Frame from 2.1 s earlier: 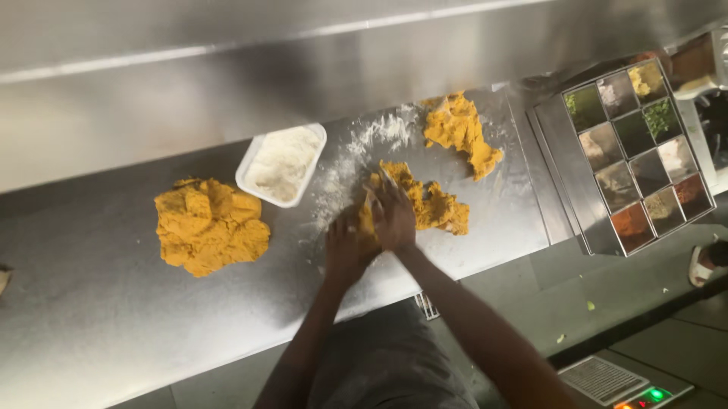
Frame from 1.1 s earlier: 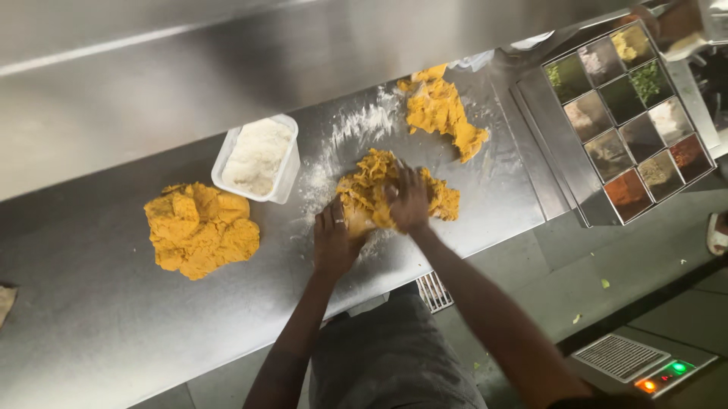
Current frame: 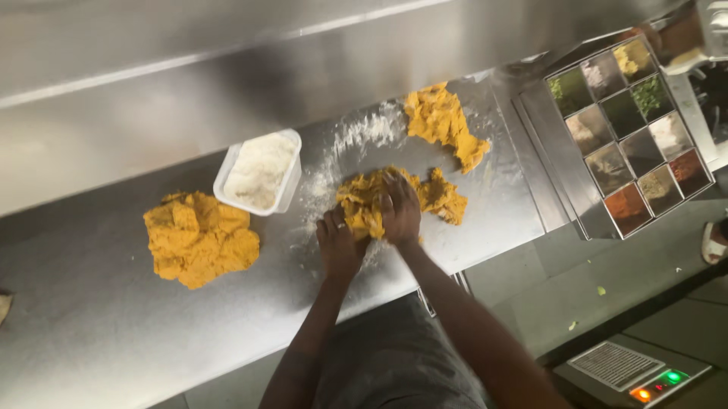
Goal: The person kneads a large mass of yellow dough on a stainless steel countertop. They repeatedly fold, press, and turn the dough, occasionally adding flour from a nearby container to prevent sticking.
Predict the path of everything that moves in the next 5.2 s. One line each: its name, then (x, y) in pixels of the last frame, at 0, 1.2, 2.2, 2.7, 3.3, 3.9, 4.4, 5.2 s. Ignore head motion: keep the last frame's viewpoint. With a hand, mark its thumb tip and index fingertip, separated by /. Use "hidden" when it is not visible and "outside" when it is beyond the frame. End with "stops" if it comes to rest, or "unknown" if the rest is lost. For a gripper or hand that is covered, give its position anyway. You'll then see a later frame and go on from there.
yellow dough lump: (384, 202) (390, 199) (375, 199) (363, 204) (366, 214) (375, 203) (366, 218) (375, 211)
left hand: (375, 234)/(341, 205) (349, 205)/(369, 215) (365, 212)/(338, 209) (359, 211)/(345, 196) (352, 213)/(347, 196) (351, 205)/(349, 200) (325, 201)/(346, 217) (346, 187)/(348, 199)
right hand: (384, 192)/(387, 173) (446, 102)/(444, 116) (387, 174)/(385, 155) (366, 167)/(368, 160) (358, 184)/(354, 173) (362, 158)/(367, 159) (365, 189)/(373, 173) (347, 127)/(356, 141)

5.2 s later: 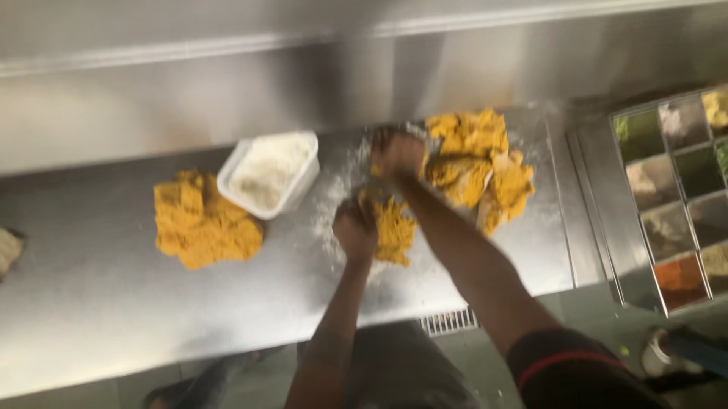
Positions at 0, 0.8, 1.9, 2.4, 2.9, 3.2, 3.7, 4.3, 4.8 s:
yellow dough lump: (390, 225) (376, 236) (372, 268) (364, 227) (382, 222) (372, 177) (371, 230) (395, 210) (386, 203)
ragged yellow dough pieces: (480, 162) (480, 162) (480, 162) (480, 162) (480, 162) (480, 162) (480, 162) (458, 169) (444, 164)
left hand: (363, 196)/(364, 207) (345, 207)/(347, 203) (368, 269)/(364, 246) (352, 209)/(350, 203) (321, 232)/(306, 213) (315, 246)/(297, 226) (359, 241)/(342, 219) (361, 193)/(352, 180) (384, 210)/(351, 195)
right hand: (379, 130)/(387, 146) (367, 205)/(367, 197) (384, 259)/(381, 238) (368, 198)/(372, 202) (364, 238)/(377, 197) (362, 188)/(364, 150) (363, 256)/(345, 215) (448, 220)/(452, 201) (449, 93)/(462, 84)

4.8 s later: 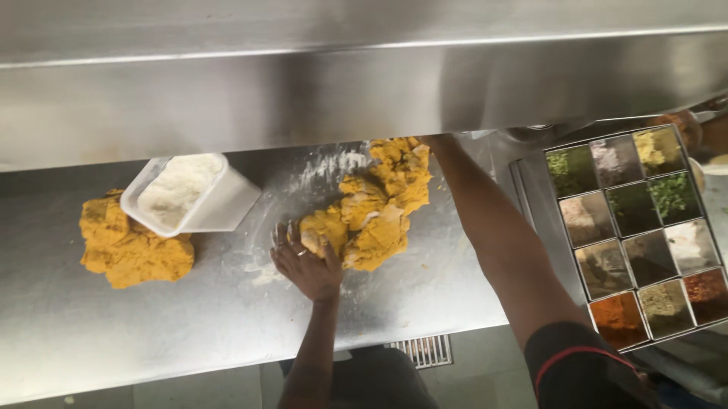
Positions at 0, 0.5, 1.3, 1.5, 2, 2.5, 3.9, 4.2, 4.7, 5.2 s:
yellow dough lump: (325, 231) (337, 234) (353, 230) (354, 229) (357, 230) (348, 258) (345, 262) (344, 251) (332, 228) (329, 295)
ragged yellow dough pieces: (389, 193) (376, 204) hidden hidden hidden hidden hidden hidden hidden hidden
left hand: (321, 238)/(291, 222) (319, 241)/(289, 225) (356, 198)/(349, 177) (357, 202)/(349, 186) (350, 197)/(343, 183) (347, 224)/(345, 208) (344, 257)/(340, 237) (347, 249)/(335, 230) (327, 188)/(321, 190) (318, 301)/(305, 270)
right hand: (396, 126)/(411, 118) (382, 176)/(407, 152) (305, 295)/(319, 249) (314, 287)/(319, 256) (387, 168)/(387, 159) (361, 253)/(371, 214) (352, 267)/(363, 229) (353, 261)/(362, 225) (347, 189)/(357, 179) (343, 299)/(342, 261)

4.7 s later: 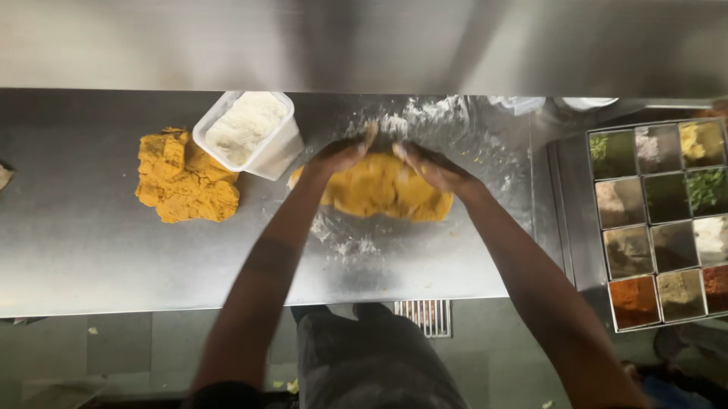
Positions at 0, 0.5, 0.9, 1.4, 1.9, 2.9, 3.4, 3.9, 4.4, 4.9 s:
yellow dough lump: (375, 187) (369, 246) (380, 206) (384, 202) (384, 197) (378, 199) stops
left hand: (373, 150)/(365, 153) (356, 252)/(347, 223) (365, 182)/(346, 188) (360, 184)/(345, 180) (358, 176)/(345, 171) (377, 146)/(405, 150) (384, 160)/(391, 163) (394, 142)/(388, 145) (409, 142)/(414, 145) (363, 133)/(368, 143)
right hand: (399, 149)/(404, 144) (383, 251)/(386, 217) (391, 178)/(397, 176) (515, 194)/(502, 171) (509, 152)/(459, 146) (413, 169)/(383, 133) (418, 144)/(403, 128) (452, 176)/(412, 169) (422, 136)/(392, 128) (460, 153)/(407, 159)

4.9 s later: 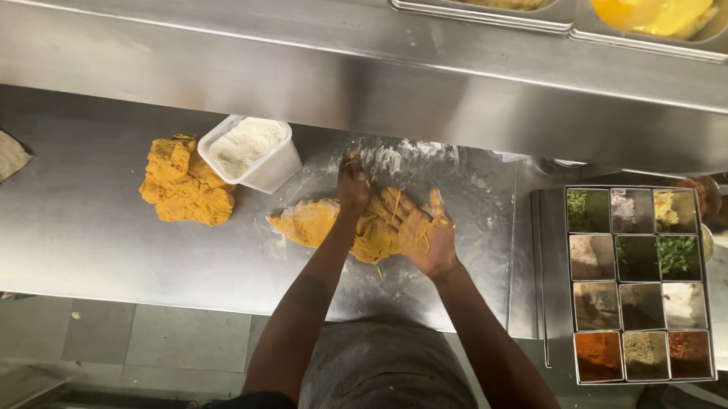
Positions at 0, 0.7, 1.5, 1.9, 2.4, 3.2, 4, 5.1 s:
left hand: (355, 163)/(360, 171) (343, 180)/(377, 175) (358, 174)/(353, 170) (366, 167)/(368, 167) (340, 188)/(359, 180) (298, 199)/(341, 193) (303, 192)/(337, 190) (356, 180)/(365, 175)
right hand: (437, 196)/(388, 195) (371, 160)/(371, 143) (413, 199)/(379, 183) (406, 220)/(377, 203) (364, 166)/(369, 151) (273, 179)/(270, 162) (373, 197)/(360, 184) (403, 172)/(388, 153)

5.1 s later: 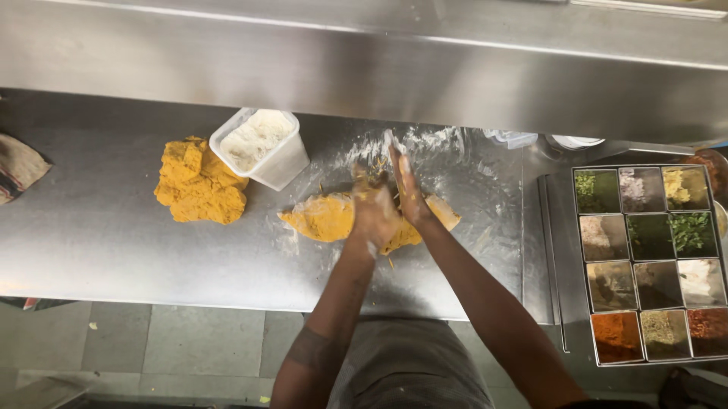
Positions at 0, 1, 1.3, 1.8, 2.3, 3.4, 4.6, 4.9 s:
left hand: (362, 165)/(372, 162) (377, 162)/(378, 150) (371, 151)/(395, 151) (374, 151)/(378, 144) (365, 155)/(390, 161) (372, 160)/(373, 157) (388, 155)/(397, 163) (387, 156)/(391, 147)
right hand: (409, 154)/(394, 138) (393, 174)/(383, 134) (420, 155)/(394, 134) (401, 163)/(384, 129) (394, 164)/(403, 128) (451, 188)/(411, 170) (412, 201)/(407, 178) (414, 197)/(389, 182)

